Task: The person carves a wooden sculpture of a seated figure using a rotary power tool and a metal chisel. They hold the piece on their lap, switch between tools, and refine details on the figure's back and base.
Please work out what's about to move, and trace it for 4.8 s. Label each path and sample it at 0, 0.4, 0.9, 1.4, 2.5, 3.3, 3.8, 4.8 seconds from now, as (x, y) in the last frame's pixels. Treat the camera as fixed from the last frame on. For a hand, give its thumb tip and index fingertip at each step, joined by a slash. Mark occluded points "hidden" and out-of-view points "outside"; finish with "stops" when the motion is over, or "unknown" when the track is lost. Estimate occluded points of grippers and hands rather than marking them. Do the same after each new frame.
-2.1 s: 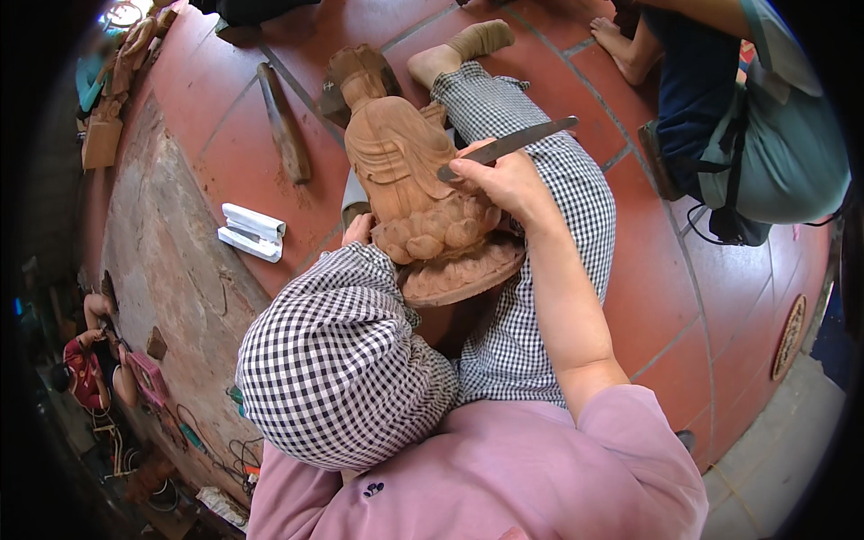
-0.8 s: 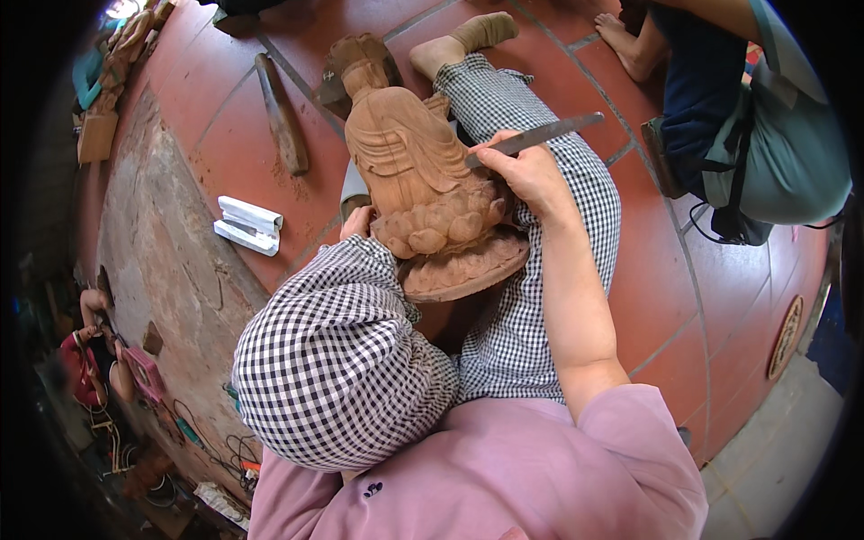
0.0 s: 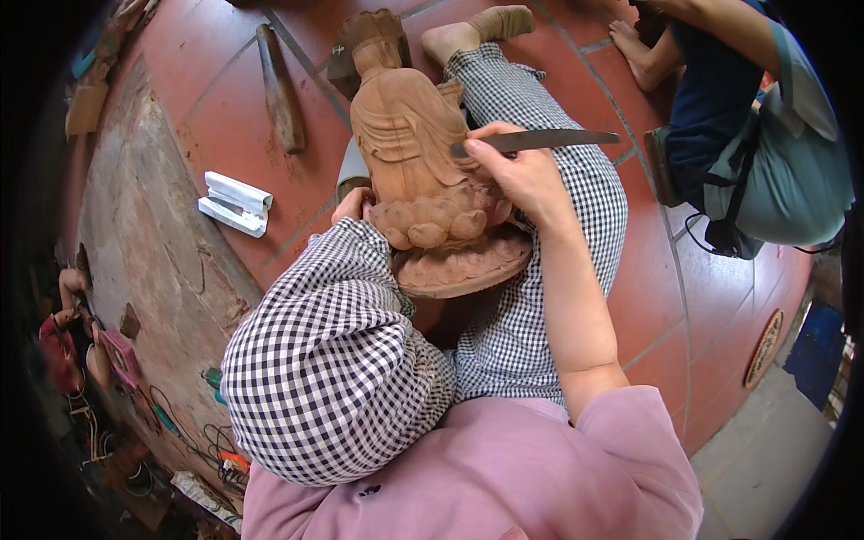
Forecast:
wooden seated figure sculpture: (421, 162) (421, 159) (424, 160) (437, 171) (416, 138) (416, 138) (416, 138) (430, 165)
flat metal chisel with rounded tip: (535, 139) (531, 139) (541, 143) (522, 118) (357, 146) hidden hidden hidden
left hand: (370, 205)/(371, 203) (372, 203)/(373, 201) (372, 202)/(373, 201) (374, 200)/(375, 198) (346, 171)/(361, 157) (235, 196)/(227, 193) (242, 206)/(239, 212) (397, 68)/(391, 43)
right hand: (475, 143)/(474, 143) (473, 145)/(472, 144) (473, 151)/(473, 150) (466, 160)/(470, 140) (374, 185)/(370, 165) (345, 201)/(347, 194) (338, 203)/(342, 199) (566, 108)/(554, 108)

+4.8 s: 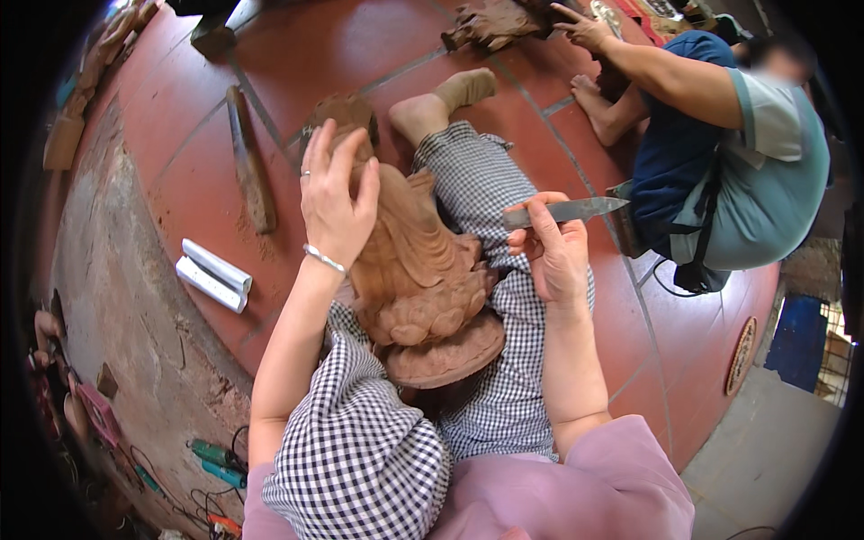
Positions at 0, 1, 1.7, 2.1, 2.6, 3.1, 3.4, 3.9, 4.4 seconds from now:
wooden seated figure sculpture: (405, 256) (416, 263) (422, 269) stops
flat metal chisel with pointed tip: (567, 211) (487, 236) (449, 194) (456, 184) (451, 194) (450, 213) (471, 212) (479, 217) (470, 197)
left hand: (372, 165)/(366, 137) (362, 164)/(362, 145) (362, 164)/(361, 143) (367, 163)/(360, 140) (387, 161)/(379, 151) stops
right hand: (537, 203)/(525, 201) (444, 257)/(454, 244) (428, 241)/(431, 220) (422, 228)/(427, 208) (415, 237)/(425, 219) (417, 236)/(422, 213) (429, 243)/(435, 223) (441, 250)/(443, 226) (440, 242)/(440, 218)

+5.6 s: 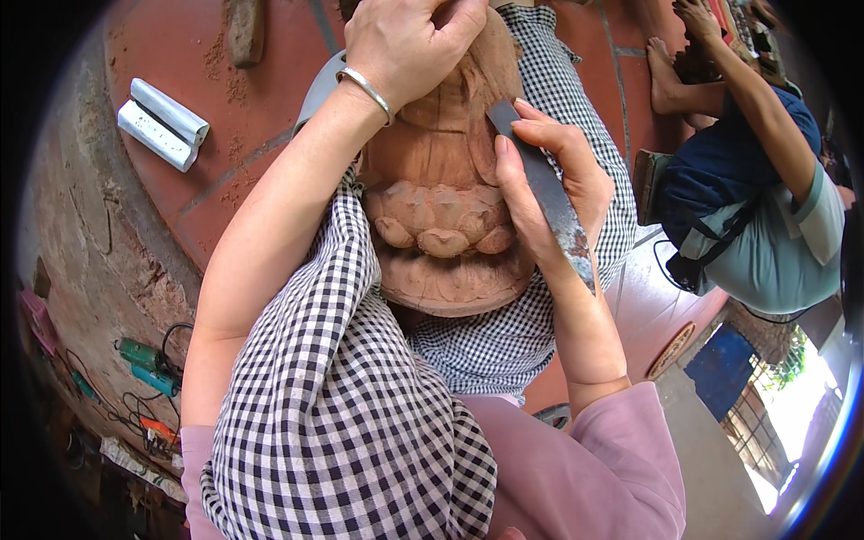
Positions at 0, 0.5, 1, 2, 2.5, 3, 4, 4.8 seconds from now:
flat metal chisel with pointed tip: (544, 192) (547, 202) (543, 199) (550, 217) (576, 198) (557, 100) (542, 86) (552, 81)
right hand: (504, 143)/(522, 132) (507, 151)/(518, 151) (506, 160)/(519, 154) (511, 178)/(519, 165) (530, 181)/(529, 162) (500, 130)/(492, 101) (499, 135)/(499, 111) (495, 113)/(498, 96)

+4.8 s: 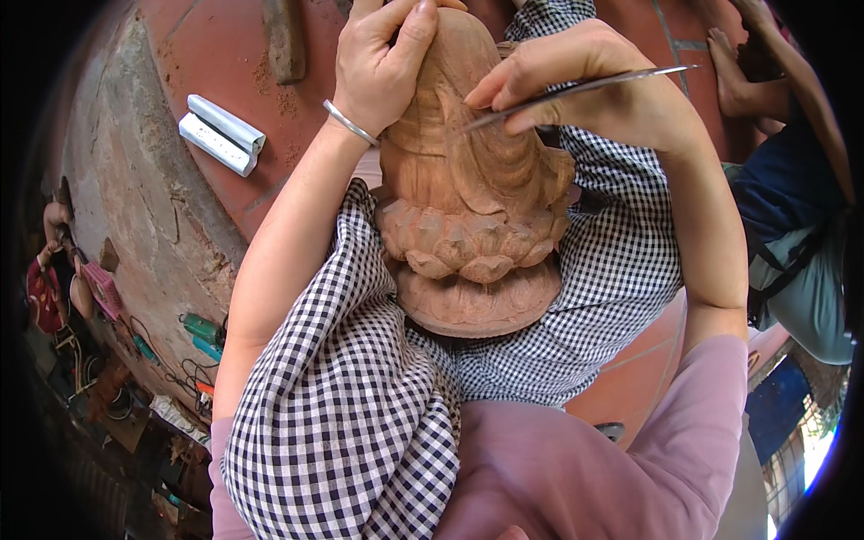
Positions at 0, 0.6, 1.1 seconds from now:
right hand: (509, 131)/(515, 110) (512, 155)/(503, 131) (530, 170)/(522, 142)

